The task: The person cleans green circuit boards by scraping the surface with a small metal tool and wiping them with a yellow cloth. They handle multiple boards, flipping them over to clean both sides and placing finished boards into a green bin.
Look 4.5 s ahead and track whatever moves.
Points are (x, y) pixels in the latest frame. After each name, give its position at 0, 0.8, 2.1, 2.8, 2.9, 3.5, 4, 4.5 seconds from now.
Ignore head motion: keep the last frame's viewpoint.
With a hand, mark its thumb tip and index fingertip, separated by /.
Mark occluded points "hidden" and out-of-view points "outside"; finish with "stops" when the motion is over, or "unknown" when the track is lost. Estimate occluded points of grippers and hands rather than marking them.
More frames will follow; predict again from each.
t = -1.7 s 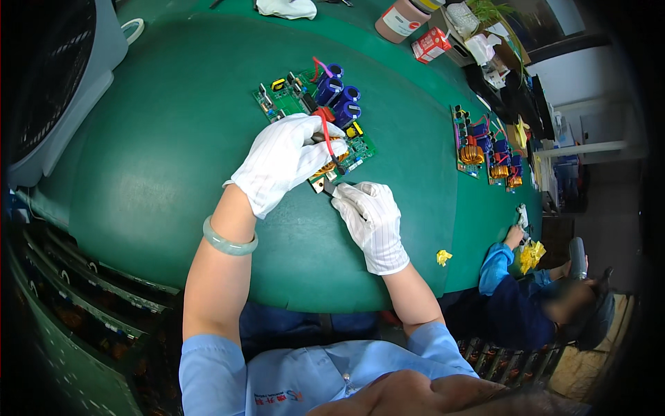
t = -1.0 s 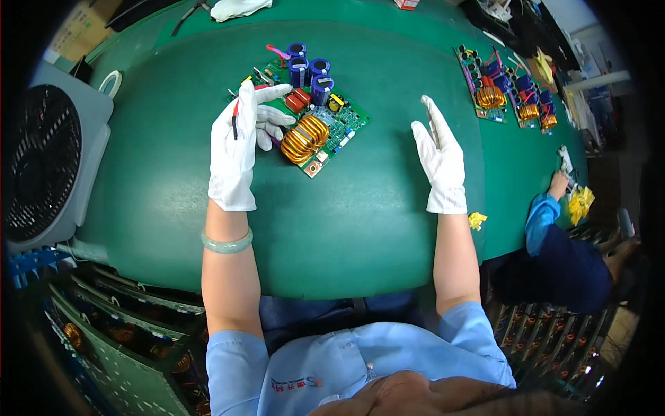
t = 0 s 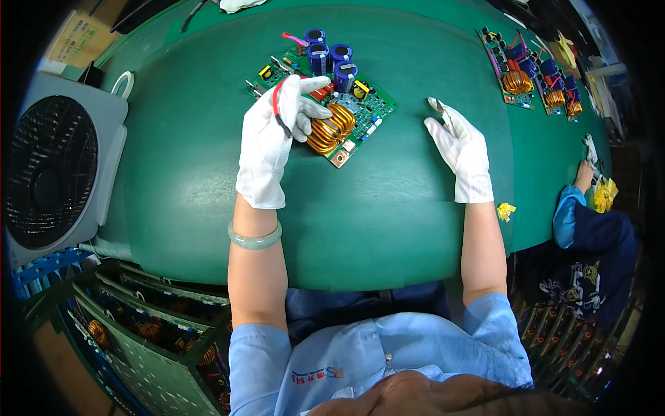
green circuit board with copper coil and blue capacitors: (322, 101) (320, 98) (323, 105) (323, 107) (322, 107) (349, 96) (379, 143) (364, 196)
small flat metal scraper blade: (434, 105) (433, 105) hidden (427, 107) (426, 106) (433, 107) (455, 98) (414, 145)
left hand: (292, 77)/(321, 84) (350, 141)/(352, 104) (312, 121)/(268, 90) (310, 113)/(270, 93) (308, 113)/(270, 93) (315, 121)/(283, 82) (335, 155)/(308, 108) (336, 183)/(336, 140)

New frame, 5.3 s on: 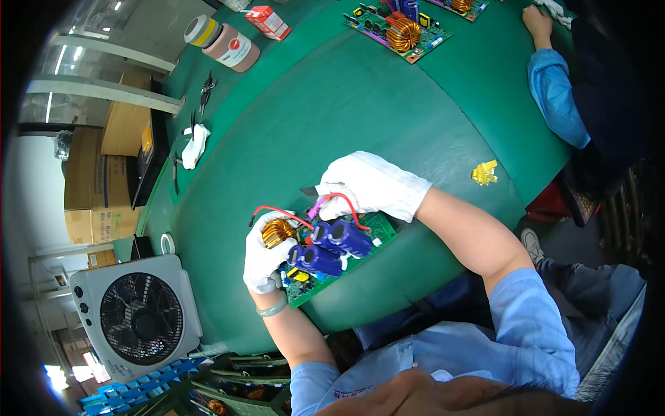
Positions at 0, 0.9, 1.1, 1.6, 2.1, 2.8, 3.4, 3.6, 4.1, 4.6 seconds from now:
green circuit board with copper coil and blue capacitors: (326, 245) (317, 234) (317, 236) (317, 233) (320, 233) (339, 243) stops
small flat metal scraper blade: (310, 191) (335, 157) (327, 171) (345, 128) (428, 60) (336, 151) (289, 196) (288, 198) (291, 187) (301, 174)
left hand: (296, 241)/(288, 215) (288, 229)/(287, 210) (289, 230)/(287, 210) (288, 230)/(287, 211) (289, 230)/(288, 211) (306, 248)/(298, 218) (315, 243)/(290, 211) (313, 243)/(290, 213) (310, 241)/(291, 216) (309, 240)/(291, 215)
right hand: (324, 215)/(335, 200) (333, 190)/(330, 178) (347, 204)/(333, 188) (338, 154)/(328, 139) (398, 66)/(385, 65) (340, 175)/(351, 162) (309, 230)/(313, 196) (308, 230)/(312, 199) (304, 217)/(318, 187) (316, 202)/(327, 179)

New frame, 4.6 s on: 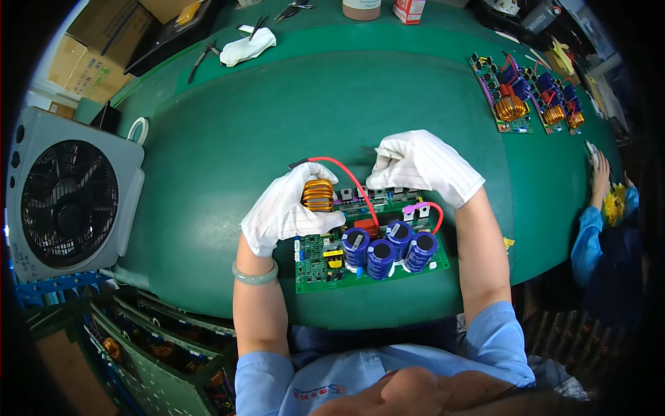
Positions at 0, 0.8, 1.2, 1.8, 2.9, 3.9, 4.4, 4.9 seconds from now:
green circuit board with copper coil and blue capacitors: (366, 236) (367, 236) (365, 237) (361, 237) (345, 233) (342, 221) (341, 217) (354, 194)
small flat metal scraper blade: (371, 151) (417, 150) (404, 158) (396, 155) (374, 167) (443, 161) (428, 130) hidden
left hand: (331, 218)/(327, 183) (331, 216)/(326, 183) (336, 220)/(329, 182) (328, 218)/(325, 181) (317, 206)/(319, 176) (317, 198)/(318, 176) (310, 200)/(316, 175) (309, 190)/(293, 160)
right hand: (372, 187)/(390, 172) (400, 175)/(419, 174) (394, 185)/(426, 178) (391, 182)/(414, 177) (377, 204)/(396, 190) (429, 182)/(424, 171) (418, 158)/(415, 153) (430, 137)/(429, 133)

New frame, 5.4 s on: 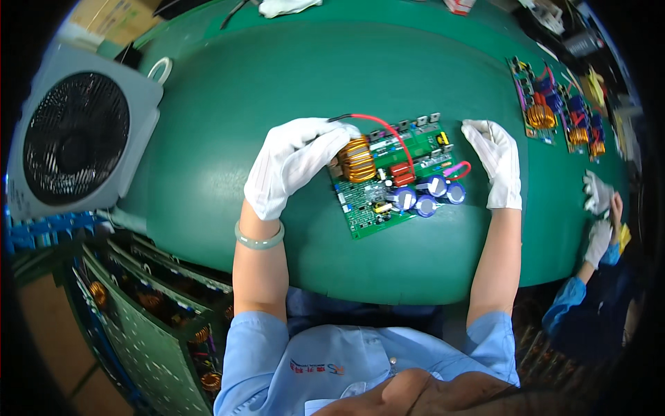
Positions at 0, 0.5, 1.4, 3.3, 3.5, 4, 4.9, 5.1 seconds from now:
green circuit board with copper coil and blue capacitors: (393, 175) (389, 176) (398, 175) (254, 252) (228, 277) (213, 283) (222, 348) (221, 380)
small flat metal scraper blade: hidden hidden (479, 120) (449, 103) (446, 103) (448, 101) stops
left hand: (340, 137)/(346, 133) (318, 106)/(321, 95) (338, 147)/(356, 131) (285, 317)/(272, 305) (249, 331)/(244, 305) (242, 333)/(236, 321) (236, 382)/(228, 336) (206, 386)/(199, 330)
right hand: (465, 131)/(468, 129) (467, 130)/(472, 127) (464, 129)/(471, 131) (444, 115)/(451, 115) (443, 114)/(450, 116) (444, 116)/(451, 114) stops

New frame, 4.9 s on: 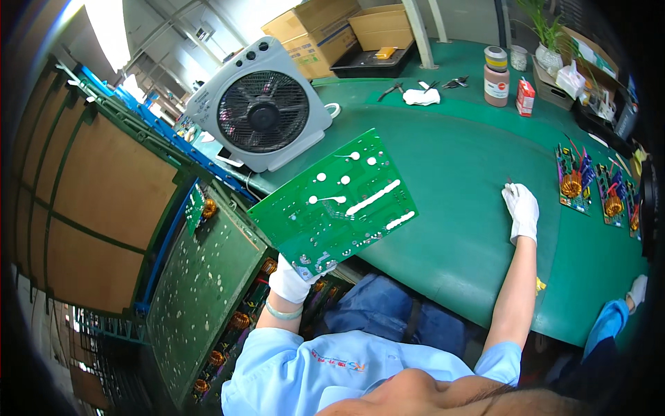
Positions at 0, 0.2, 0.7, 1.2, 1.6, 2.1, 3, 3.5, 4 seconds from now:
green circuit board with copper coil and blue capacitors: (335, 204) (329, 205) (333, 202) (324, 203) (323, 206) (309, 214) (380, 183) (464, 177) (471, 188)
small flat metal scraper blade: (510, 182) (510, 182) (514, 181) (515, 181) (513, 180) (516, 184) (477, 172) (439, 162) (434, 169)
left hand: (308, 251)/(329, 223) (300, 227)/(324, 200) (310, 217)/(325, 200) (304, 218)/(322, 196) (301, 213)/(322, 196) (285, 214)/(309, 197) (351, 206)/(368, 196) (438, 174)/(451, 174) (443, 183)/(452, 185)
right hand: (506, 190)/(511, 189) (505, 190)/(510, 189) (509, 191)/(514, 188) (511, 191)/(515, 188) (510, 191)/(514, 187) (513, 187)/(519, 187) (514, 167)/(517, 154) (459, 170)/(447, 148) (450, 180)/(442, 158)

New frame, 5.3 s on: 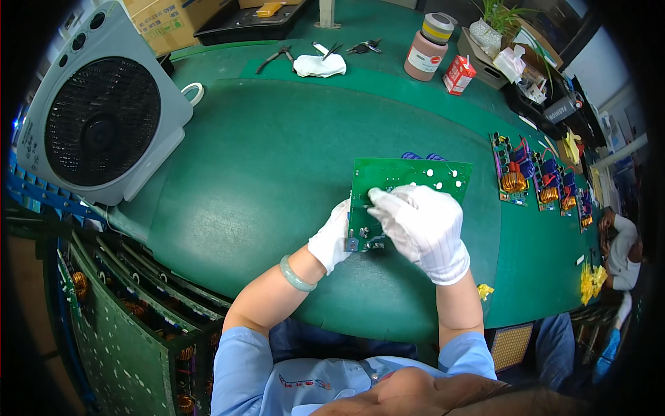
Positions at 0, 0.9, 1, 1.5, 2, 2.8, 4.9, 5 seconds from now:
green circuit board with copper coil and blue capacitors: (407, 200) (386, 179) (387, 178) (384, 177) (381, 173) (377, 170) (384, 193) (384, 192)
small flat metal scraper blade: (369, 207) hidden hidden hidden hidden hidden (455, 176) (455, 176)
left hand: (365, 192)/(380, 195) (350, 167)/(382, 159) (347, 167)/(380, 160) (341, 165)/(377, 158) (331, 164)/(371, 159) (321, 163)/(362, 156) (341, 171)/(376, 168) (342, 172)/(376, 169)
right hand: (385, 216)/(379, 192) (381, 281)/(388, 279) (384, 282)/(390, 279) (383, 282)/(391, 279) (379, 284)/(387, 278) (372, 284)/(383, 280) (475, 198)/(474, 170) (475, 198)/(474, 170)

